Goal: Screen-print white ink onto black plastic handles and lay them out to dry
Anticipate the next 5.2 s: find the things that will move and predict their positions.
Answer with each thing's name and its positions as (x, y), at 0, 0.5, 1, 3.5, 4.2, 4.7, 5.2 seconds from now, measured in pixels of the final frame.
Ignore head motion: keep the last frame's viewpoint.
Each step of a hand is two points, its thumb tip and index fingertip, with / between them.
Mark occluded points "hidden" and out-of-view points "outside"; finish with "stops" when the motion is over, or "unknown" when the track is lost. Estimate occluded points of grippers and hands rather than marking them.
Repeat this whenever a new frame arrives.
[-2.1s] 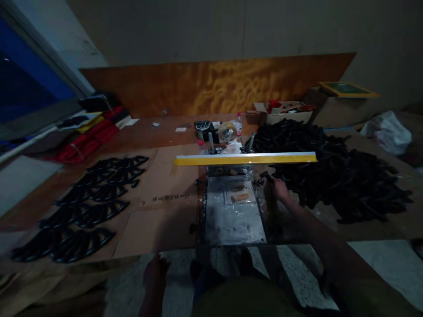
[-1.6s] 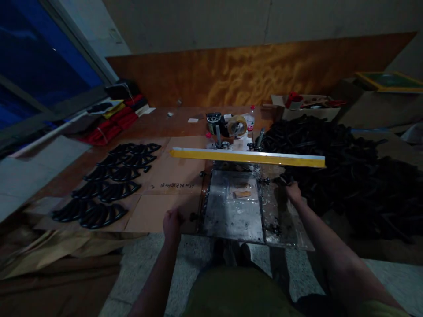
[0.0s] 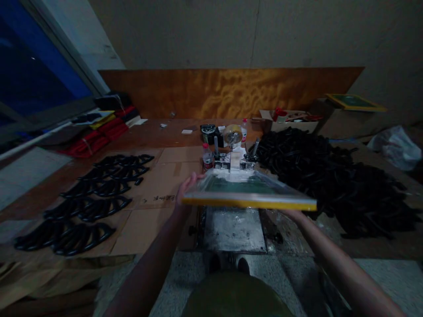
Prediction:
aluminium screen-printing frame with green mesh: (243, 188) (236, 212) (236, 213) (246, 167) (246, 167) (246, 167) (241, 206)
small wooden squeegee: (235, 162) (236, 167) (231, 195) hidden hidden hidden (237, 165)
curved black plastic handle: hidden hidden hidden hidden (289, 201) (234, 196) hidden
left hand: (196, 175)/(203, 181) (210, 212)/(207, 205) (209, 212)/(206, 206) (229, 202)/(230, 196) (226, 231)/(227, 225) (195, 171)/(199, 176) (203, 189)/(210, 192)
right hand: (262, 196)/(262, 198) (237, 174)/(234, 172) (239, 199)/(235, 199) unknown

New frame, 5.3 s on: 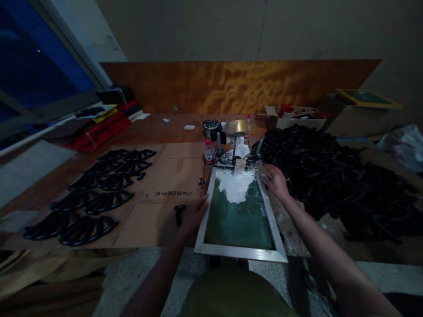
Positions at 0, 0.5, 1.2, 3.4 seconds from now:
small wooden squeegee: (239, 166) (240, 183) (234, 190) (241, 162)
left hand: (207, 201)/(209, 196) (210, 207)/(208, 199) (210, 205)/(208, 199) (204, 190)/(209, 192)
right hand: (261, 176)/(261, 167) (242, 183)/(240, 182) (239, 193)/(234, 188) (270, 182)/(265, 176)

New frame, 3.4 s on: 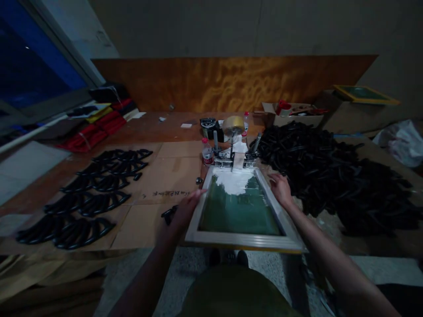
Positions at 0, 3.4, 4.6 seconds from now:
aluminium screen-printing frame with green mesh: (241, 203) (249, 164) (242, 196)
left hand: (201, 190)/(207, 191) (177, 191)/(178, 202) (196, 183)/(205, 186)
right hand: (268, 180)/(263, 174) (249, 186)/(247, 189) (262, 186)/(260, 183)

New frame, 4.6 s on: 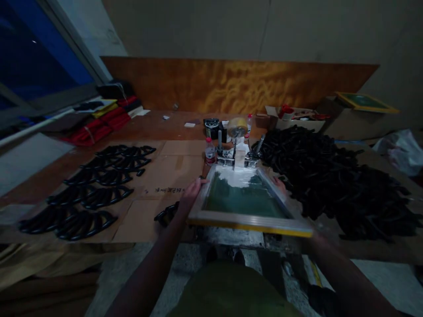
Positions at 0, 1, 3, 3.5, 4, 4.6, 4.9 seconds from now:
aluminium screen-printing frame with green mesh: (243, 195) (236, 210) (250, 166) (250, 166) (244, 199) (236, 210) (236, 210)
small wooden squeegee: (240, 158) (235, 194) hidden hidden (238, 158) (236, 194) (233, 187)
curved black plastic handle: hidden hidden (283, 183) (238, 192) hidden hidden hidden
left hand: (201, 180)/(209, 183) (209, 203)/(208, 198) unknown
right hand: (263, 186)/(261, 184) (241, 199)/(237, 199) (285, 187)/(284, 182) (244, 198)/(238, 192) (267, 180)/(263, 173) (245, 197)/(239, 196) (243, 192)/(237, 192)

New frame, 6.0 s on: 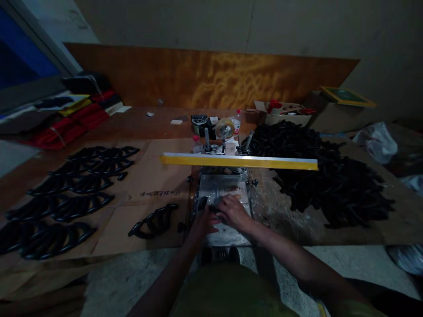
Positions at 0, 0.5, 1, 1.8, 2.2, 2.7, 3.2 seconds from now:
curved black plastic handle: (151, 222) (151, 222) (151, 222) (149, 218) (148, 217) (145, 218) (143, 213)
curved black plastic handle: (139, 231) (139, 231) (139, 231) (131, 223) (129, 222) (125, 223) (123, 217)
curved black plastic handle: (206, 205) (123, 249) (125, 241) (128, 229) (128, 228) (126, 230) (126, 220)
curved black plastic handle: hidden hidden (243, 186) (229, 191) stops
left hand: (207, 205)/(213, 209) (125, 243)/(138, 248) unknown

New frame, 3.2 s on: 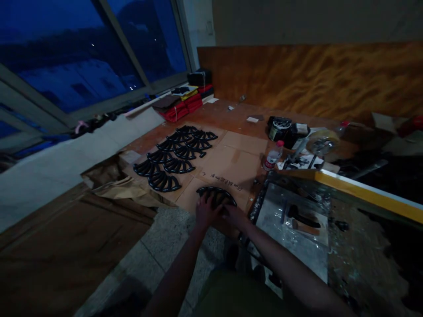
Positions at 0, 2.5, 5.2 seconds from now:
aluminium screen-printing frame with green mesh: (377, 207) hidden (301, 239)
curved black plastic handle: (227, 199) (229, 131) (247, 139)
curved black plastic handle: (221, 196) (224, 129) (243, 139)
curved black plastic handle: (215, 194) (220, 128) (239, 138)
curved black plastic handle: (208, 192) (216, 127) (235, 138)
curved black plastic handle: (202, 192) (212, 126) (231, 138)
left hand: (219, 205)/(212, 195) (224, 145)/(225, 139) (269, 215)/(264, 204)
right hand: (223, 217)/(222, 207) (228, 139)/(233, 138) (334, 200)/(331, 184)

